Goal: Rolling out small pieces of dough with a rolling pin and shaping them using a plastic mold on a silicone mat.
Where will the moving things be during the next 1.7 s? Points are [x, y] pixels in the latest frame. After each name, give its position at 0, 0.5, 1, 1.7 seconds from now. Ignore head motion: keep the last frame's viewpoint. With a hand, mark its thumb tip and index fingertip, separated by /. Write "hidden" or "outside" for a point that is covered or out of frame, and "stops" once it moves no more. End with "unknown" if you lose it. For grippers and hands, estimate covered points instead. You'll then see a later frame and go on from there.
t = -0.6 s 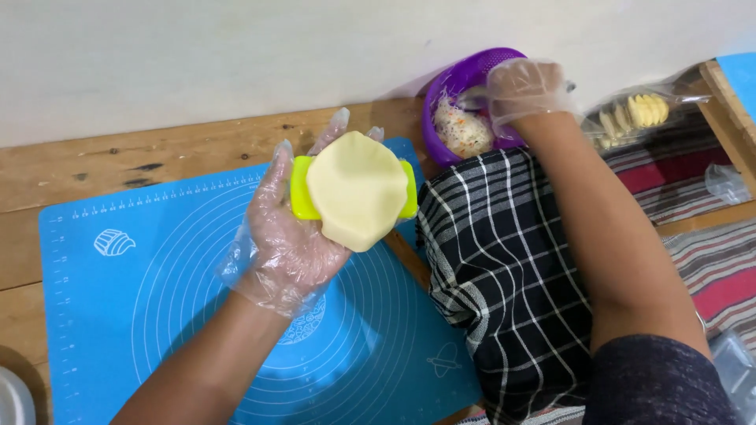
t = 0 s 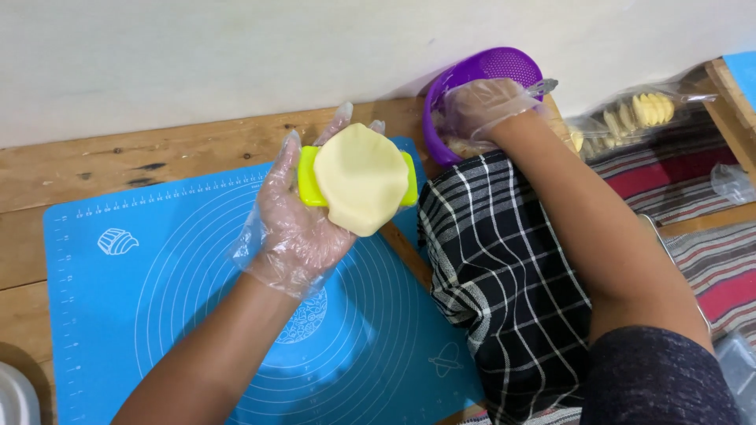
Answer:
lime green plastic mold: [357, 178] [407, 122] [457, 94] [452, 105]
flat round dough wrapper: [360, 178] [413, 121] [465, 91] [459, 101]
metal tongs: [508, 102] [557, 57] [580, 29] [570, 50]
portion of shredded filling: hidden [498, 60] [497, 39] [475, 80]
left hand: [290, 131]/[348, 111] [349, 75]/[391, 63] [401, 57]/[424, 34] [400, 68]/[421, 46]
right hand: [433, 126]/[474, 134] [486, 58]/[508, 60] [527, 48]/[562, 37] [489, 71]/[524, 84]

